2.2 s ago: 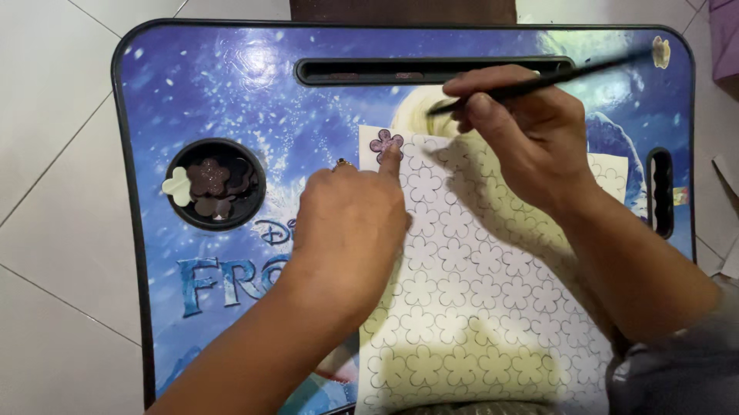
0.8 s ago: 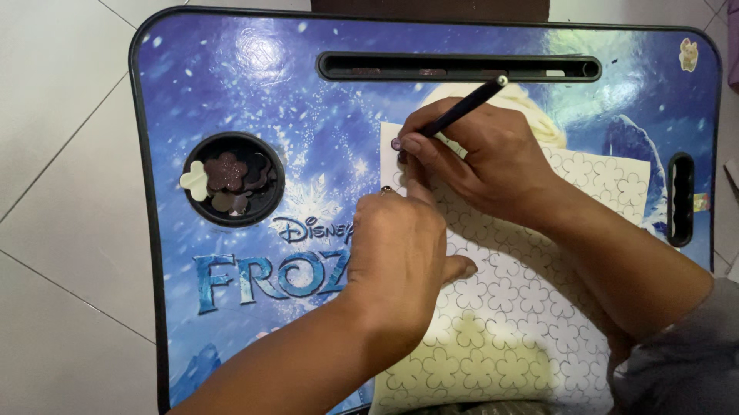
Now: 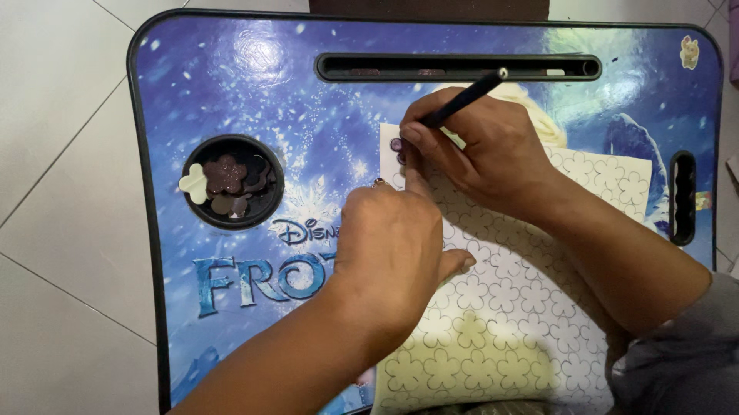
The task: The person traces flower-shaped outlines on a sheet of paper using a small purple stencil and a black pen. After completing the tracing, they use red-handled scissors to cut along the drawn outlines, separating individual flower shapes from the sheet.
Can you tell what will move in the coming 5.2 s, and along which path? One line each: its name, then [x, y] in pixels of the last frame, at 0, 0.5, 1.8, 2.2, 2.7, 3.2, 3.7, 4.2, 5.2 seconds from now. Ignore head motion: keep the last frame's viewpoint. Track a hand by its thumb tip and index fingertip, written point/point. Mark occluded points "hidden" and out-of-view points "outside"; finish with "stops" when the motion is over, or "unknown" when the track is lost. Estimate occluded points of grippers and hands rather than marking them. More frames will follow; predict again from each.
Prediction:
black pen: [453, 106] [467, 101] [472, 128] [473, 137] [478, 136] [472, 145] [645, 107] [645, 254] [614, 256]
small purple flower stencil: [400, 146] [403, 145] [412, 151] [414, 148] [412, 148] [410, 147] [401, 144] [374, 126] [414, 147]
left hand: [464, 268]/[396, 159] [457, 265]/[405, 153] [399, 156]/[398, 139] [402, 154]/[399, 139] [403, 154]/[398, 138] [403, 157]/[397, 139] [405, 159]/[400, 122] [371, 132]/[363, 119] [411, 145]/[407, 118]
right hand: [406, 130]/[409, 124] [415, 117]/[417, 115] [423, 142]/[424, 135] [426, 156]/[435, 147] [422, 156]/[423, 143] [416, 164]/[415, 152] [552, 107]/[541, 97] [603, 226]/[599, 204] [576, 224]/[576, 206]

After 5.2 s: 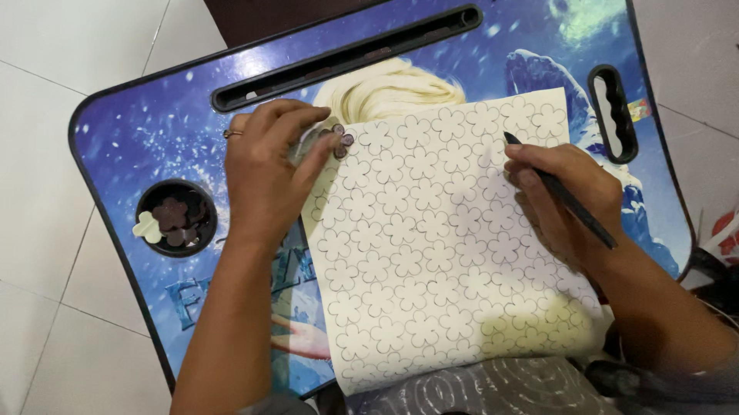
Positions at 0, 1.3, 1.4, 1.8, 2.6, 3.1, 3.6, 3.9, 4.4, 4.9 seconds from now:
black pen: [559, 190] [574, 195] [577, 197] [576, 196] [592, 189] [444, 113] [434, 123] [428, 132] [454, 110] [514, 77]
small purple flower stencil: [338, 141] [347, 144] [347, 144] [348, 144] [350, 143] [354, 143] [356, 144] [355, 142] [352, 143] [262, 91]
left hand: [336, 139]/[322, 117] [349, 166]/[335, 134] [348, 164]/[334, 131] [347, 165]/[337, 132] [351, 165]/[339, 131] [356, 165]/[340, 134] [357, 162]/[343, 134] [357, 162]/[341, 134] [355, 165]/[337, 134] [250, 88]/[216, 73]
right hand: [517, 168]/[511, 151] [528, 167]/[521, 153] [535, 171]/[526, 155] [527, 166]/[521, 151] [521, 168]/[508, 153] [393, 138]/[386, 129] [384, 144]/[380, 136] [379, 149]/[376, 135] [400, 133]/[390, 135] [454, 66]/[434, 51]

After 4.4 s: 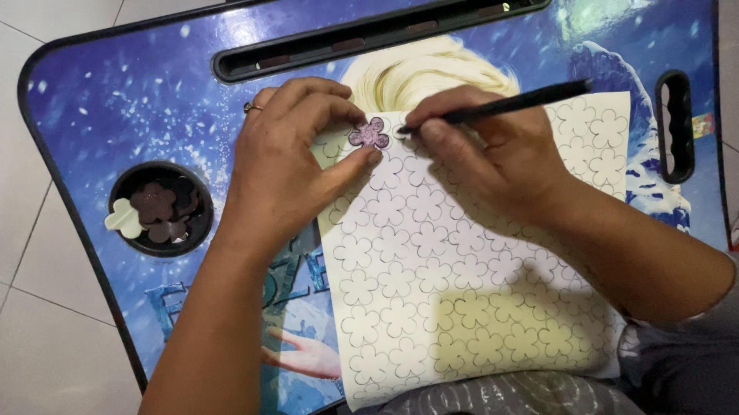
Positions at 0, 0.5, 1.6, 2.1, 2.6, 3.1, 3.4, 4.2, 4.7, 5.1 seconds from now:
black pen: [492, 108] [576, 78] outside outside [557, 409] [601, 374] [736, 250] hidden hidden hidden
small purple flower stencil: [369, 134] [269, 62] [262, 66] [367, 127] [526, 357] [640, 274] [673, 251] hidden hidden hidden
long cream sheet with flower outlines: [473, 244] [473, 244] [473, 244] [473, 244] [473, 244] [473, 244] [473, 244] [404, 220] [459, 255] [515, 308]
red-handled scissors: hidden hidden hidden hidden [717, 273] [717, 273] [717, 273] [690, 262] [677, 270] outside
left hand: [370, 159]/[353, 122] [256, 58]/[213, 33] [253, 67]/[236, 46] [360, 124]/[352, 105] [511, 367]/[515, 354] [550, 378]/[547, 321] [303, 275]/[272, 238] [261, 292]/[213, 267] [296, 337]/[237, 307] [355, 325]/[325, 288]
right hand: [427, 128]/[414, 129] [504, 57]/[485, 37] [701, 49]/[682, 27] [726, 189]/[698, 186] [524, 365]/[532, 336] [601, 378]/[602, 368] [682, 253]/[672, 248] [615, 223]/[594, 226] [612, 240]/[612, 250] [738, 282]/[733, 273]

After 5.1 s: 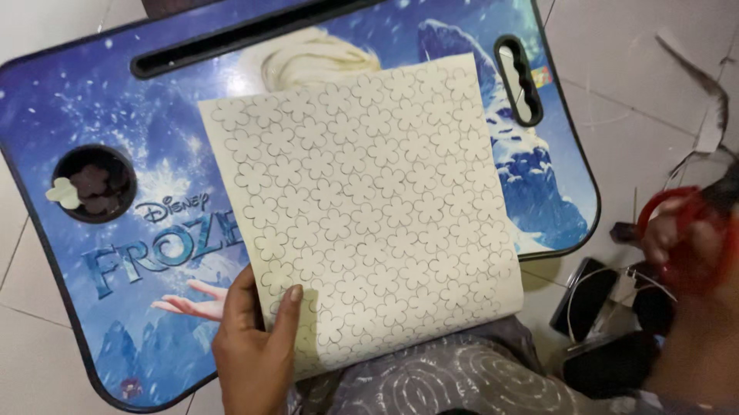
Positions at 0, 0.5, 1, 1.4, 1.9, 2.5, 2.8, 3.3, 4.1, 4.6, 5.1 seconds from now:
long cream sheet with flower outlines: [364, 210] [367, 219] [365, 216] [385, 220] [397, 239] [366, 253] [385, 271] [344, 233] [339, 155] stops
red-handled scissors: [707, 207] [421, 206] [468, 199] [512, 219] [498, 248] [659, 297] [691, 297] hidden [485, 44] [552, 289] [498, 308]
left hand: [294, 289]/[269, 260] [303, 294]/[282, 267] [307, 292]/[280, 252] [331, 308]/[318, 268] [352, 349]/[363, 325] [284, 358]/[291, 294] [267, 354]/[287, 295] [230, 339]/[220, 246] [166, 119]/[120, 91] [268, 346]/[250, 317] [267, 345]/[248, 323]
right hand: [660, 224]/[657, 219] [440, 229]/[451, 195] [484, 213]/[484, 195] [510, 238]/[521, 215] [490, 256]/[500, 231] [585, 296]/[587, 257] [594, 301]/[597, 259] [582, 216]/[592, 170] [483, 87]/[503, 61] [520, 276]/[536, 248] [505, 297]/[521, 275]

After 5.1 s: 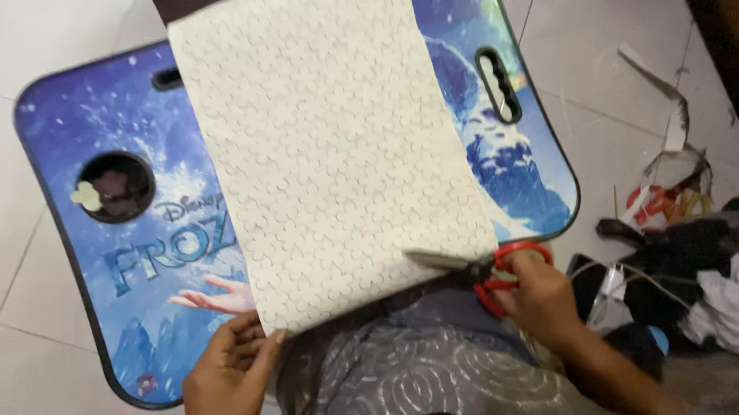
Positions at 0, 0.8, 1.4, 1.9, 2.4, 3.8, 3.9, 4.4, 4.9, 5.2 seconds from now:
long cream sheet with flower outlines: [335, 161] [341, 231] [318, 119] [335, 123] [347, 178] [328, 105] [329, 112] [346, 165] [344, 182] [352, 186]
red-handled scissors: [483, 269] [626, 279] outside outside [499, 133] [504, 176] [502, 175] [527, 202] [511, 286] [498, 281]
left hand: [278, 336]/[259, 317] [245, 364]/[241, 338] outside outside [177, 158]/[138, 120] outside outside [158, 179]/[140, 161] [283, 365]/[270, 347] [301, 372]/[269, 346]
right hand: [493, 283]/[505, 261] [582, 319]/[605, 299] outside outside [484, 163]/[495, 136] [489, 186]/[504, 166] [490, 185]/[506, 168] [510, 223]/[532, 207] [507, 304]/[519, 284] [489, 295]/[500, 280]

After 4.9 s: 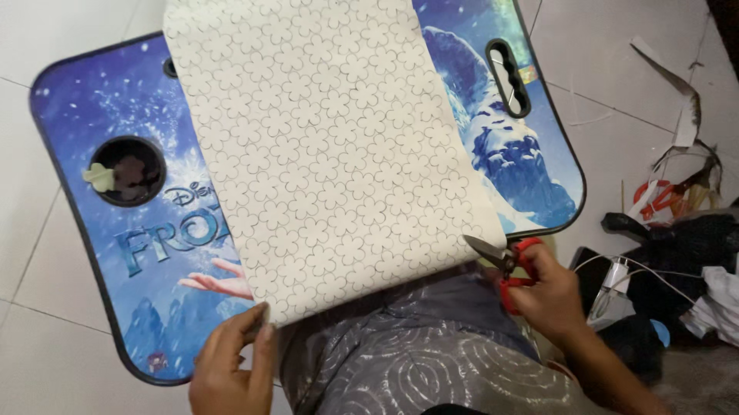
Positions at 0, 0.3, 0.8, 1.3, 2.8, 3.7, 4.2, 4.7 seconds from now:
long cream sheet with flower outlines: [335, 150] [343, 152] [344, 148] [356, 147] [369, 192] [345, 163] [330, 127] [327, 87]
red-handled scissors: [506, 261] [492, 255] [528, 247] [540, 258] [712, 152] outside outside outside
left hand: [267, 331]/[255, 313] [285, 337]/[252, 309] [275, 306]/[253, 296] [291, 305]/[252, 284] [240, 353]/[234, 319] [193, 1]/[160, 32] outside outside
right hand: [501, 279]/[514, 258] [483, 269]/[494, 253] [504, 256]/[517, 247] [508, 260]/[528, 252] [609, 179]/[618, 164] outside outside outside

